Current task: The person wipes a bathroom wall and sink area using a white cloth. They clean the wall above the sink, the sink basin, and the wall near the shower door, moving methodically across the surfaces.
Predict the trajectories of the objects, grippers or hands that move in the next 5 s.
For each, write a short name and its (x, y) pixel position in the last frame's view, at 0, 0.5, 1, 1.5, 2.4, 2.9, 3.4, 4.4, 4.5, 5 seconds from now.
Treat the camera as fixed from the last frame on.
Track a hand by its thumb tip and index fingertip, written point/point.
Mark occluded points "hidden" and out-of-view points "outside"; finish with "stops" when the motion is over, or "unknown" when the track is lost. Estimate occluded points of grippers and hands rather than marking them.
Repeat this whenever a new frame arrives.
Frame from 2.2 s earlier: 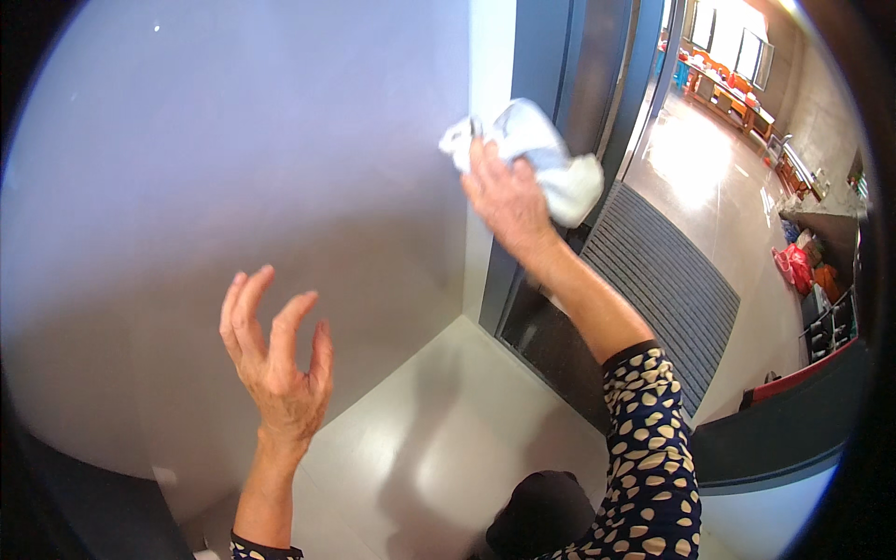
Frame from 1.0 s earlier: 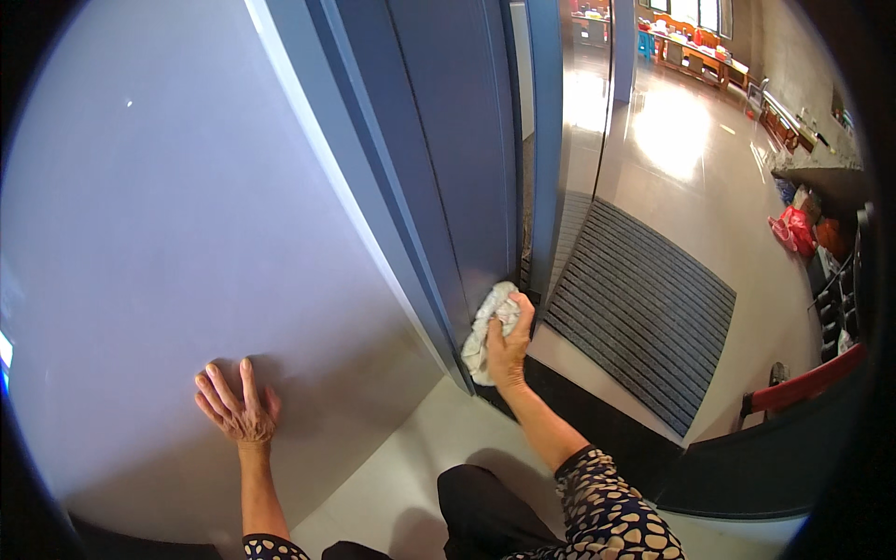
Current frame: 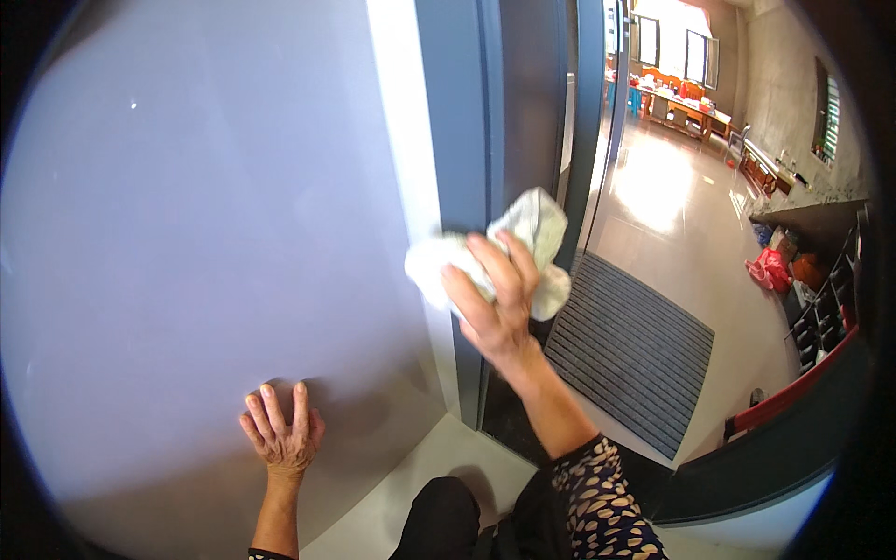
white cloth: (490, 256) (484, 156) (492, 334) (530, 251) (513, 314) (508, 370) (516, 354) (489, 399) (484, 396) (510, 247)
left hand: (306, 408)/(299, 384) (309, 411)/(305, 389) (306, 411)/(304, 388) (407, 364)/(380, 325) (486, 291)/(410, 246) (488, 293)/(403, 249) (486, 297)/(416, 252) (489, 297)/(421, 247) (482, 302)/(420, 250) (476, 334)/(441, 251)
right hand: (452, 277)/(461, 266) (444, 161)/(424, 142) (487, 342)/(498, 326) (514, 256)/(549, 227) (492, 318)/(529, 297) (507, 363)/(525, 364) (513, 346)/(526, 338) (472, 405)/(499, 385) (475, 402)/(498, 379) (472, 262)/(525, 219)

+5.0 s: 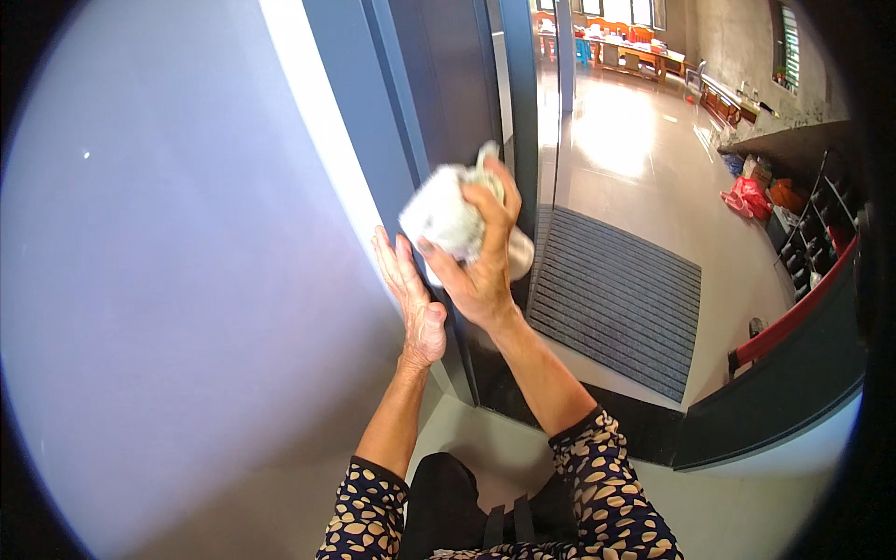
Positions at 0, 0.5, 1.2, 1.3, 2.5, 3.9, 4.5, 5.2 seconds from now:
white cloth: (458, 217) (502, 121) (504, 300) (501, 310) (552, 404) (775, 493) (824, 412) hidden
left hand: (440, 310)/(394, 234) (461, 272)/(383, 233) (454, 264)/(370, 239) (456, 261)/(370, 236) (406, 250)/(339, 234) (425, 239)/(370, 228) (805, 398)/(813, 339) (839, 388)/(838, 328)
right hand: (423, 239)/(466, 186) (504, 103)/(518, 93) (499, 294)/(509, 291) (499, 304)/(510, 301) (557, 413)/(561, 400) unknown

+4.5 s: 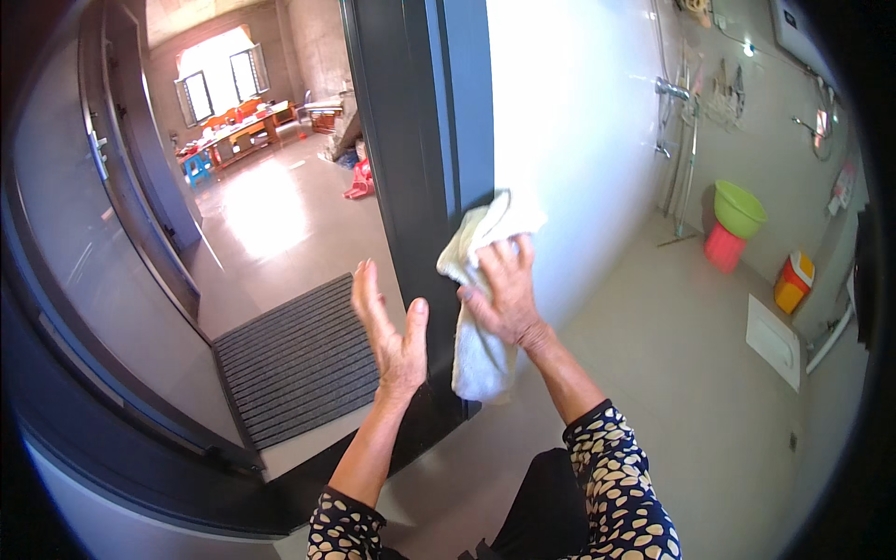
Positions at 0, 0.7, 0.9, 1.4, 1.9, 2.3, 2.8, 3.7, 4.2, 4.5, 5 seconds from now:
white cloth: (484, 273) (518, 200) (510, 203) (515, 154) (532, 87) (521, 129) (570, 96) (522, 200) (588, 143) (552, 142) (551, 181)
left hand: (426, 303)/(377, 266) (468, 246)/(409, 221) (464, 248)/(406, 223) (470, 249)/(410, 224) (481, 251)/(418, 224) (479, 248)/(417, 223) (483, 253)/(420, 225) (474, 243)/(410, 223) (464, 257)/(403, 235) (468, 250)/(409, 230) (445, 263)/(384, 248)
right hand: (474, 289)/(484, 249) (498, 218)/(501, 189) (482, 232)/(481, 208) (502, 165)/(494, 153) (533, 39)/(524, 7) (498, 144)/(491, 116) (581, 54)/(584, 31) (503, 220)/(502, 211) (587, 109)/(598, 90) (517, 144)/(535, 111) (535, 193)/(541, 173)

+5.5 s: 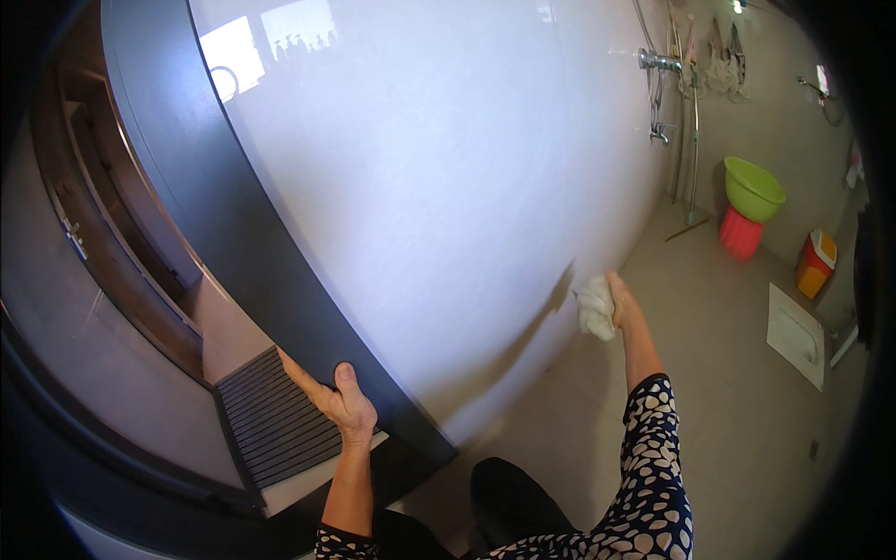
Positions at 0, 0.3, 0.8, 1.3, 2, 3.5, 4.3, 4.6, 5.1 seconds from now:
white cloth: (595, 305) (519, 211) (466, 198) (565, 239) (472, 237) (372, 306) (349, 323) (377, 364) (469, 261)
left hand: (337, 366)/(278, 347) (338, 363)/(279, 345) (330, 379)/(268, 365) (338, 365)/(275, 351) (346, 374)/(279, 358) (353, 415)/(297, 341) (324, 429)/(327, 356) (318, 420)/(298, 344) (326, 390)/(257, 372)
right hand: (596, 270)/(588, 279) (507, 241)/(524, 219) (473, 228)/(474, 209) (556, 235)/(571, 221) (470, 261)/(478, 230) (381, 366)/(366, 341) (359, 378)/(337, 367) (378, 394)/(372, 377) (470, 291)/(469, 259)

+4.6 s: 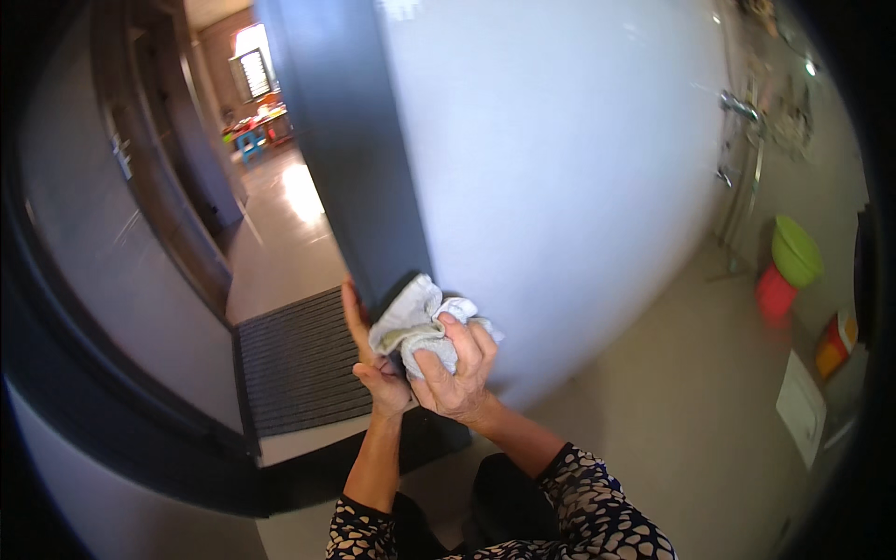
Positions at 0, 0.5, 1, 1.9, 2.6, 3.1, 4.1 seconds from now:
white cloth: (427, 328) (533, 250) (612, 280) (595, 259) (580, 280) (601, 262) (528, 262)
left hand: (358, 369)/(351, 292) (369, 342)/(301, 311) (335, 375)/(283, 344) (422, 371)/(388, 335) (472, 347)/(415, 308) (474, 386)/(424, 348) (454, 382)/(449, 349)
right hand: (419, 357)/(420, 338) (526, 279)/(534, 248) (607, 279)/(625, 266) (580, 282)/(602, 259) (555, 300)/(579, 278) (583, 286)/(607, 261) (501, 310)/(523, 266)

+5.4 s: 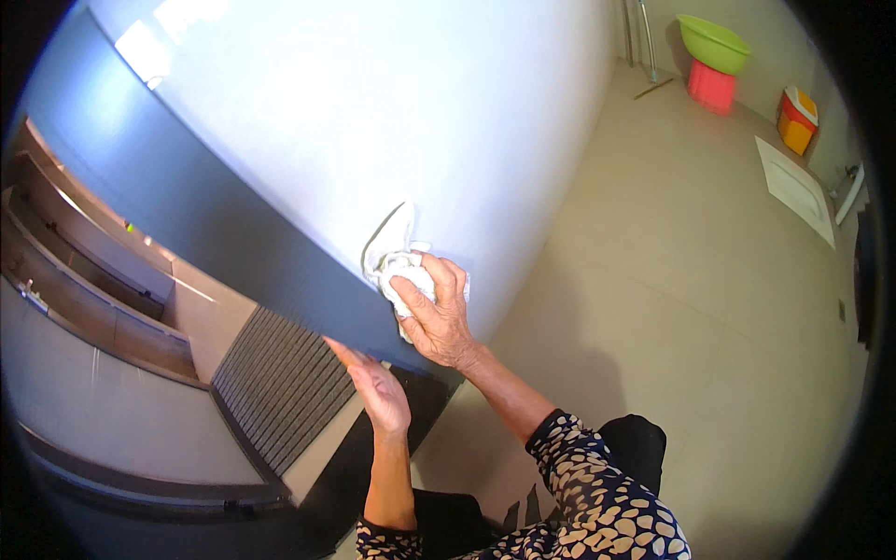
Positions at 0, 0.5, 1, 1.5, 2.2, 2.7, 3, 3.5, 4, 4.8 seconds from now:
white cloth: (403, 269) (518, 253) (455, 249) (458, 220) (510, 252) (403, 293) (501, 250) (540, 283) (467, 251) (533, 263)
left hand: (348, 367)/(330, 327) (388, 406)/(332, 388) (393, 383)/(330, 369) (388, 391)/(328, 385) (378, 392)/(308, 395) (385, 350)/(312, 349) (380, 374)/(310, 375) (371, 423)/(307, 424) (388, 348)/(312, 350) (370, 395)/(294, 398)
right hand: (408, 312)/(400, 277) (507, 264)/(526, 239) (437, 290)/(447, 256) (459, 253)/(460, 221) (501, 263)/(513, 238) (407, 326)/(392, 312) (489, 274)/(505, 244) (534, 288)/(544, 268) (447, 289)/(456, 261) (526, 272)/(542, 257)

